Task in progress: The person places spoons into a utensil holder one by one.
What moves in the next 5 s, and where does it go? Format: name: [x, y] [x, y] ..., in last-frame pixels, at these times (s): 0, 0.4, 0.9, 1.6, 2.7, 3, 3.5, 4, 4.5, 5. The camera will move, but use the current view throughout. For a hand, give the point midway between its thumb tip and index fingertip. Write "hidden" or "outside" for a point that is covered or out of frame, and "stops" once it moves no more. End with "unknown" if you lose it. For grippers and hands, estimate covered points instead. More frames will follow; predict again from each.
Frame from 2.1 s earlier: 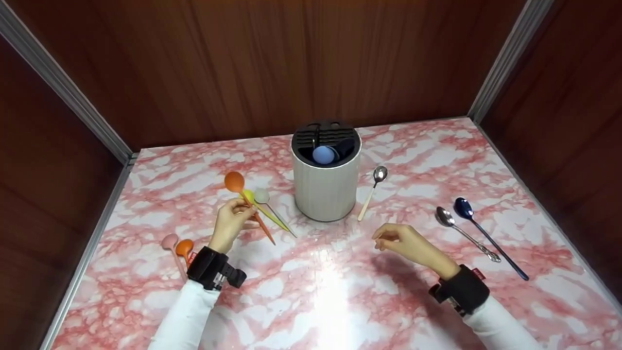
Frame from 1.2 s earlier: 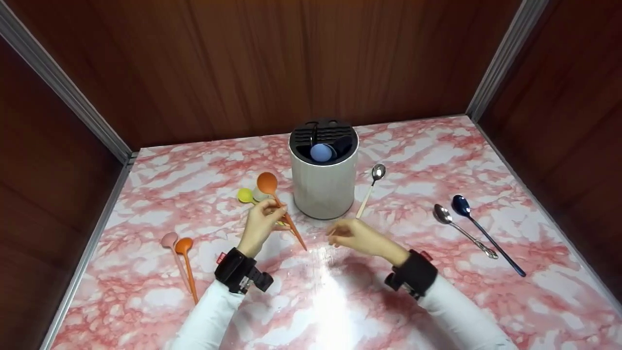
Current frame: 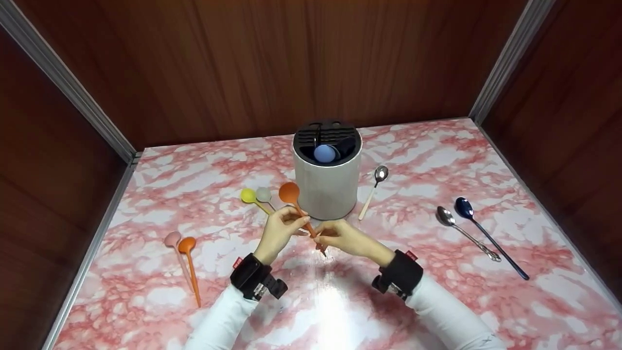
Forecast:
dark orange plastic spoon: [305, 222] [308, 226] [316, 224] [331, 193] [351, 122] [347, 120] [345, 126] [343, 149] stops
left hand: [313, 215] [315, 220] [305, 224] [297, 230] [290, 232] [289, 233] stops
right hand: [319, 237] [319, 238] [328, 236] [343, 208] [354, 141] [351, 137] [348, 141] [352, 146] [368, 153] [378, 168]

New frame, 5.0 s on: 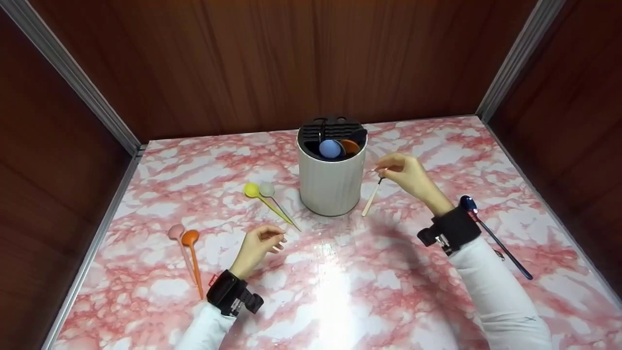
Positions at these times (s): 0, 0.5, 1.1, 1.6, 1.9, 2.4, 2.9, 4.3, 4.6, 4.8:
ornate silver spoon: [499, 254] [499, 254] [499, 254] [499, 254] [499, 254] [499, 254] [465, 226] hidden hidden [452, 212]
right hand: [383, 165] [390, 180] [421, 196] [442, 204] [453, 208] [465, 217] [469, 226] unknown

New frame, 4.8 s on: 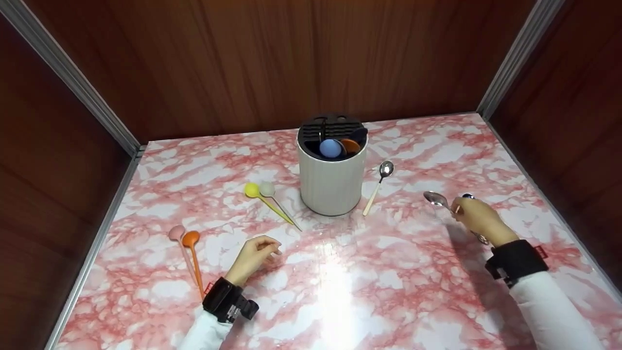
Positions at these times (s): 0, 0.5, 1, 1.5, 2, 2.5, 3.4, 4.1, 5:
ornate silver spoon: [457, 216] [439, 199] [424, 178] [400, 146] [384, 121] [370, 116] [355, 135] hidden hidden
right hand: [457, 212] [439, 195] [426, 174] [405, 144] [388, 120] [375, 113] [363, 129] [379, 138] [411, 161]

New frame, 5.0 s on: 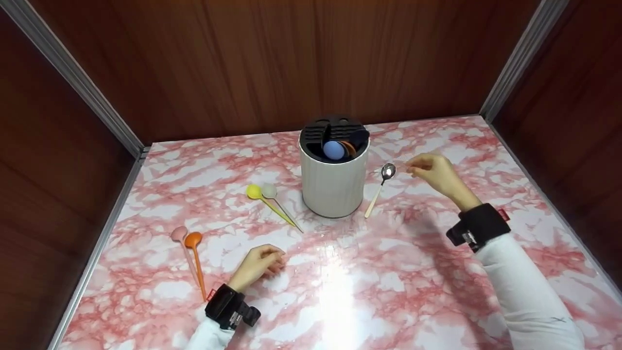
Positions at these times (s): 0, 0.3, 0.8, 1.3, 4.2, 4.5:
long metallic blue spoon: [480, 222] [480, 222] [480, 222] [480, 222] [474, 229] [466, 225]
right hand: [413, 163] [425, 171] [446, 186] [463, 196] [474, 219] [467, 213]

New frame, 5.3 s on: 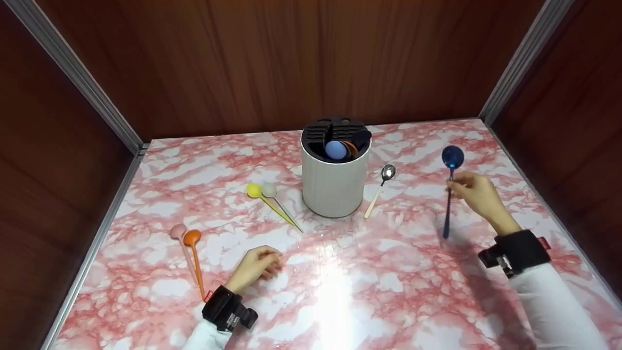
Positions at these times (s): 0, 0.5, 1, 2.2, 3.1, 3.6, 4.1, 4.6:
long metallic blue spoon: [450, 193] [431, 173] [412, 147] [372, 102] [360, 127] [359, 134] [354, 142] hidden
right hand: [453, 179] [434, 161] [417, 137] [376, 98] [367, 120] [366, 130] [366, 135] [376, 137]

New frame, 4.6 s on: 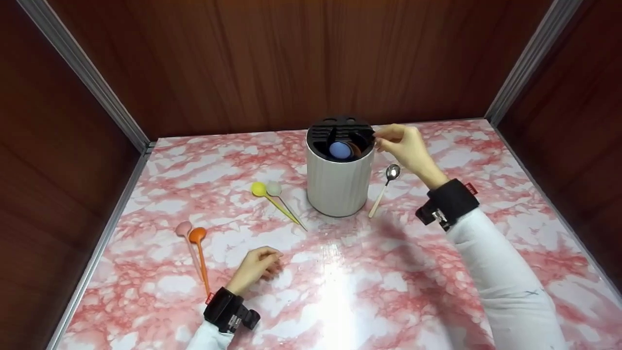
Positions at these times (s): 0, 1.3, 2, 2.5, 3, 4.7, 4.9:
steel spoon with cream handle: [383, 191] [383, 191] [383, 191] [384, 191] [385, 191] hidden [399, 199]
right hand: [381, 136] [388, 175] [388, 183] [382, 187] [386, 194] unknown

